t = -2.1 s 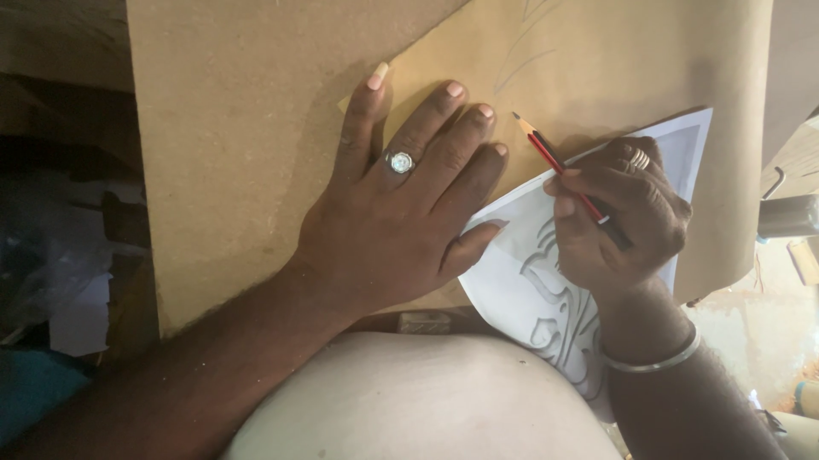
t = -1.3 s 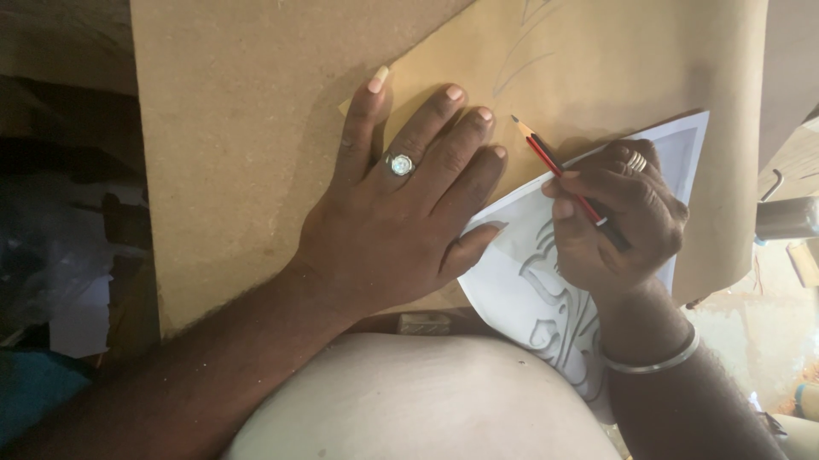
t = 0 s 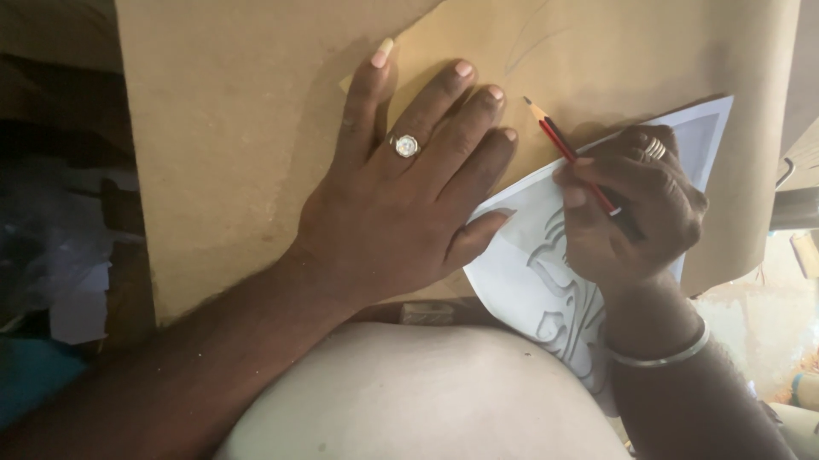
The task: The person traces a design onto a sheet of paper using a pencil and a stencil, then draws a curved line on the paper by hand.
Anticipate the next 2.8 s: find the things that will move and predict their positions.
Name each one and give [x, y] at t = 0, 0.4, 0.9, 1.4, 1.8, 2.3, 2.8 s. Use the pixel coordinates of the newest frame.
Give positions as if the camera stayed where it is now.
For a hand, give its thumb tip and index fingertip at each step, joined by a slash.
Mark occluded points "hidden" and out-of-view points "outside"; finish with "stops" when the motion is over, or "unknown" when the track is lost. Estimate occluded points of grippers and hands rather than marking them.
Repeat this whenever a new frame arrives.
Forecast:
right hand: [566, 170]/[587, 163] [567, 170]/[587, 164] [564, 170]/[587, 166] [566, 173]/[586, 167] [564, 172]/[584, 167] [571, 168]/[591, 163] [584, 183]/[599, 164]

